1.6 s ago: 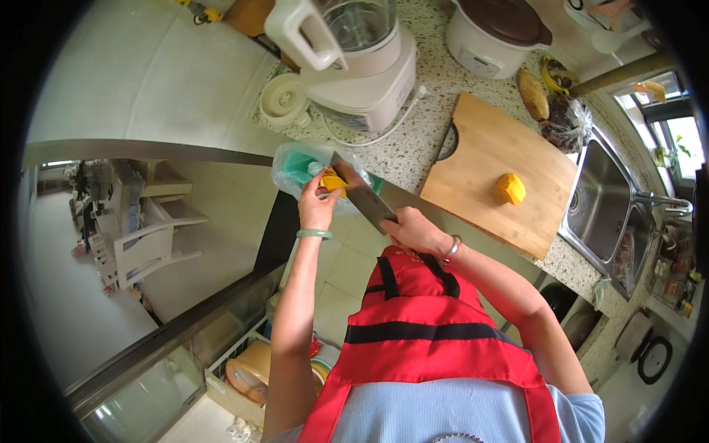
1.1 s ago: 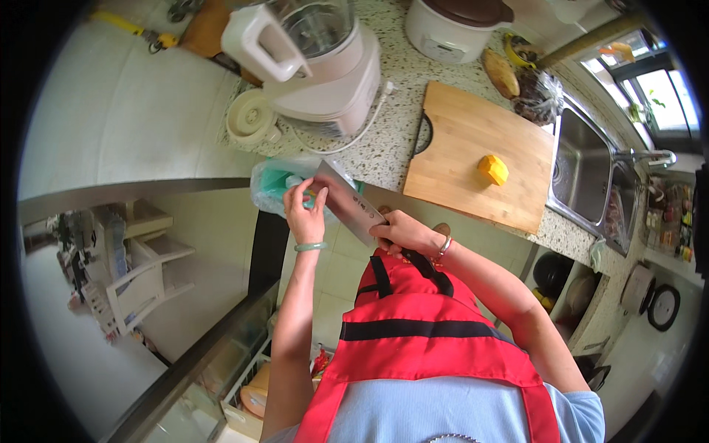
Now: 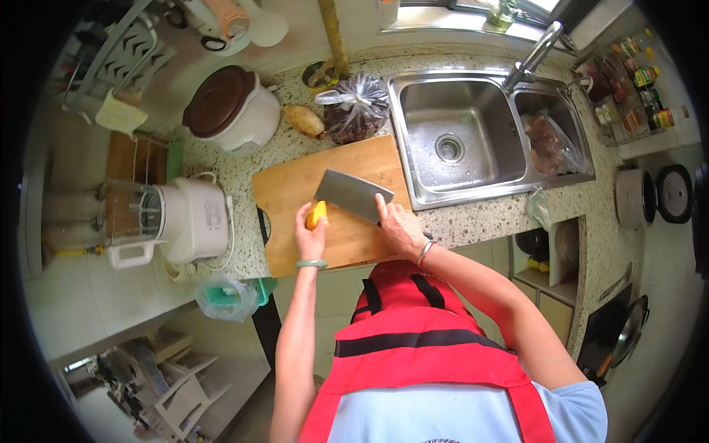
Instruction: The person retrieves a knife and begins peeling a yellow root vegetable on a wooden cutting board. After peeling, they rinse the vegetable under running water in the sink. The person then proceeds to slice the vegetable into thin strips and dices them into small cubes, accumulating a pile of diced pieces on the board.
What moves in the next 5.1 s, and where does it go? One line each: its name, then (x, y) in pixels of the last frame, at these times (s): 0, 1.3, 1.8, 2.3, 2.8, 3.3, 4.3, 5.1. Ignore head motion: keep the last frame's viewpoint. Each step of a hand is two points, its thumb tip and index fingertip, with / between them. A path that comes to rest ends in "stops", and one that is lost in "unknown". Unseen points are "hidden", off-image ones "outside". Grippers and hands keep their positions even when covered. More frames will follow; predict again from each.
cleaver with black handle: (357, 197) (347, 209) stops
peeled yellow vegetable chunk: (317, 215) (505, 107) (498, 103) (494, 105) (490, 107) (490, 113) (475, 129) (477, 121)
left hand: (322, 216)/(310, 202) (478, 101)/(485, 106) (470, 97)/(479, 104) (484, 113)/(476, 111) (488, 110)/(473, 105) (474, 114)/(469, 115) (469, 135)/(454, 134) (467, 140)/(458, 117)
right hand: (381, 222)/(382, 193) (530, 75)/(525, 80) (531, 65)/(533, 69) (483, 108)/(474, 113) (479, 112)/(471, 115) (483, 119)/(474, 122) (518, 102)/(516, 98) (516, 102)/(514, 96)

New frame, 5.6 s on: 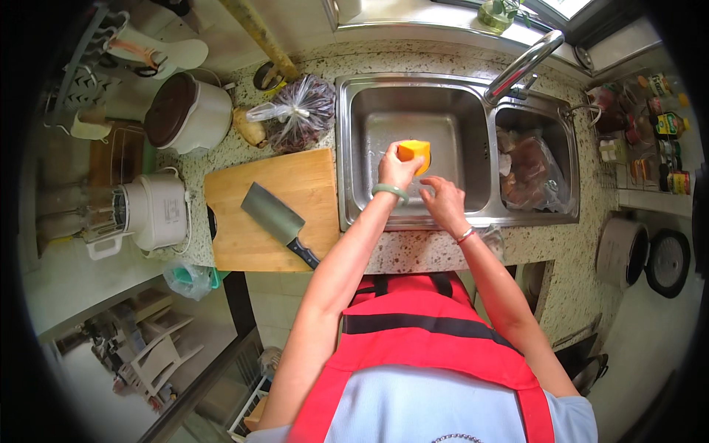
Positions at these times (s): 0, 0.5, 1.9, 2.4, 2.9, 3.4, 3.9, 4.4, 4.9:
cleaver with black handle: (278, 220) (278, 220) (295, 221) (293, 236) (285, 228) (292, 220) (288, 222) (287, 234) (289, 227)
peeled yellow vegetable chunk: (414, 155) (390, 162) (290, 225) (288, 229) stops
left hand: (419, 157)/(403, 143) (397, 171)/(391, 152) (294, 223)/(283, 219) (294, 222)/(284, 223) (294, 222)/(286, 223) (295, 223)/(285, 222) (292, 224)/(285, 218) (291, 222)/(284, 221) (293, 226)/(285, 224)
right hand: (420, 192)/(421, 180) (311, 249)/(315, 234) (321, 250)/(325, 247) (321, 266)/(327, 265) (313, 257)/(324, 263) (314, 248)/(322, 247) (314, 252)/(323, 251) (315, 263)/(326, 265) (310, 253)/(319, 256)

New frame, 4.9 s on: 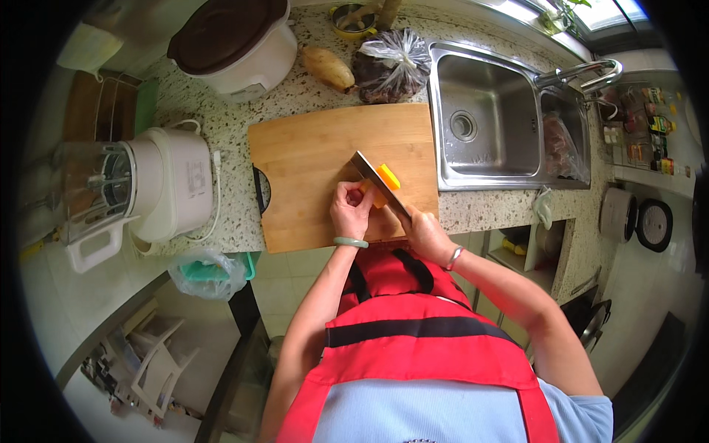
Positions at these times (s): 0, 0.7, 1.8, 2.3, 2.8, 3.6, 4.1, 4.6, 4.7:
cleaver with black handle: (382, 186) (388, 186) (375, 186) (373, 176) (376, 196) (390, 197) (372, 193) (367, 204) (366, 203)
peeled yellow vegetable chunk: (373, 193) (375, 189) (368, 196) (357, 200) (363, 211) (363, 211) (346, 203) stops
thick yellow vegetable slice: hidden hidden (381, 181) (382, 171) (383, 183) (368, 171) stops
left hand: (372, 187)/(361, 186) (367, 186)/(356, 182) (365, 189)/(356, 187) (346, 195)/(339, 189) (333, 200)/(328, 197) (335, 171)/(334, 164) (358, 207)/(345, 197) (342, 200)/(336, 203) (342, 200)/(336, 204)
right hand: (402, 215)/(408, 218) (416, 215)/(424, 221) (394, 216)/(402, 220) (397, 201)/(405, 202) (421, 209)/(410, 189) (420, 218)/(416, 208) (403, 216)/(401, 209) (401, 220)/(403, 214) (401, 220)/(405, 216)

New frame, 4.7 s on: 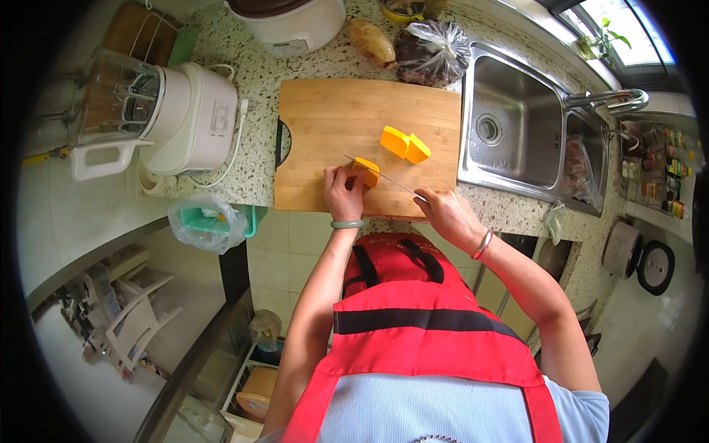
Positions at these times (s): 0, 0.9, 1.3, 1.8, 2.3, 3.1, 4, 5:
cleaver with black handle: (385, 177) (375, 177) (379, 174) (374, 180) (373, 181) (374, 181) (376, 185) (399, 172)
left hand: (361, 172)/(354, 174) (363, 175)/(356, 176) (361, 175)/(355, 176) (360, 177)/(355, 178) (363, 179)/(357, 179) (359, 179)/(353, 180) (355, 187)/(351, 180) (362, 184)/(372, 161)

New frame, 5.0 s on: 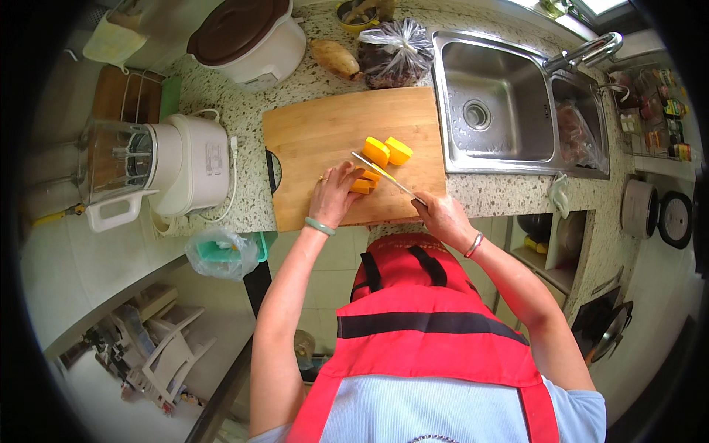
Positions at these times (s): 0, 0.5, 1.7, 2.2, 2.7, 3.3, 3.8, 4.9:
cleaver with black handle: (387, 177) (382, 180) (387, 186) (371, 176) (369, 184) (364, 185) stops
peeled yellow vegetable chunk: (364, 182) (351, 180) (347, 179) stops
left hand: (356, 195)/(359, 171) (355, 192)/(342, 168) (348, 184)/(333, 165) (357, 192)/(335, 170) (355, 192)/(334, 175) (353, 192)/(336, 176) (352, 194)/(332, 176) (351, 196)/(330, 180)
right hand: (415, 203)/(417, 199) (409, 203)/(410, 197) (423, 212)/(421, 200) (397, 204)/(398, 201) (399, 207)/(402, 203) (394, 209)/(401, 211) (392, 204)/(396, 203) (388, 205)/(395, 205)

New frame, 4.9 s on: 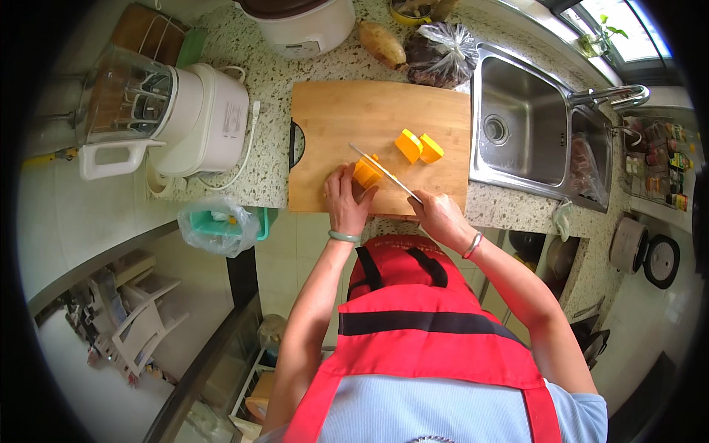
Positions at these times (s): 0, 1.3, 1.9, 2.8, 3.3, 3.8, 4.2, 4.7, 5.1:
cleaver with black handle: (385, 173) (383, 179) (378, 179) (379, 183) (374, 182) (394, 182) (392, 188) (404, 193) (401, 196)
peeled yellow vegetable chunk: (367, 172) (363, 175) (361, 178) (358, 176) (360, 179) (397, 168) (369, 165) (358, 158) (353, 160)
left hand: (371, 186)/(354, 165) (371, 187)/(351, 169) (370, 186)/(353, 169) (368, 185)/(348, 173) (368, 187)/(349, 175) (346, 167)/(342, 157) (405, 185)/(407, 174) (372, 164)/(376, 158) (405, 176)/(403, 172)
right hand: (411, 200)/(415, 202) (410, 206)/(419, 209) (406, 207)/(415, 211) (406, 212)/(417, 217) (398, 207)/(406, 214) (436, 205)/(434, 184) (425, 203)/(422, 190) (434, 211)/(431, 193) (430, 210)/(425, 195)

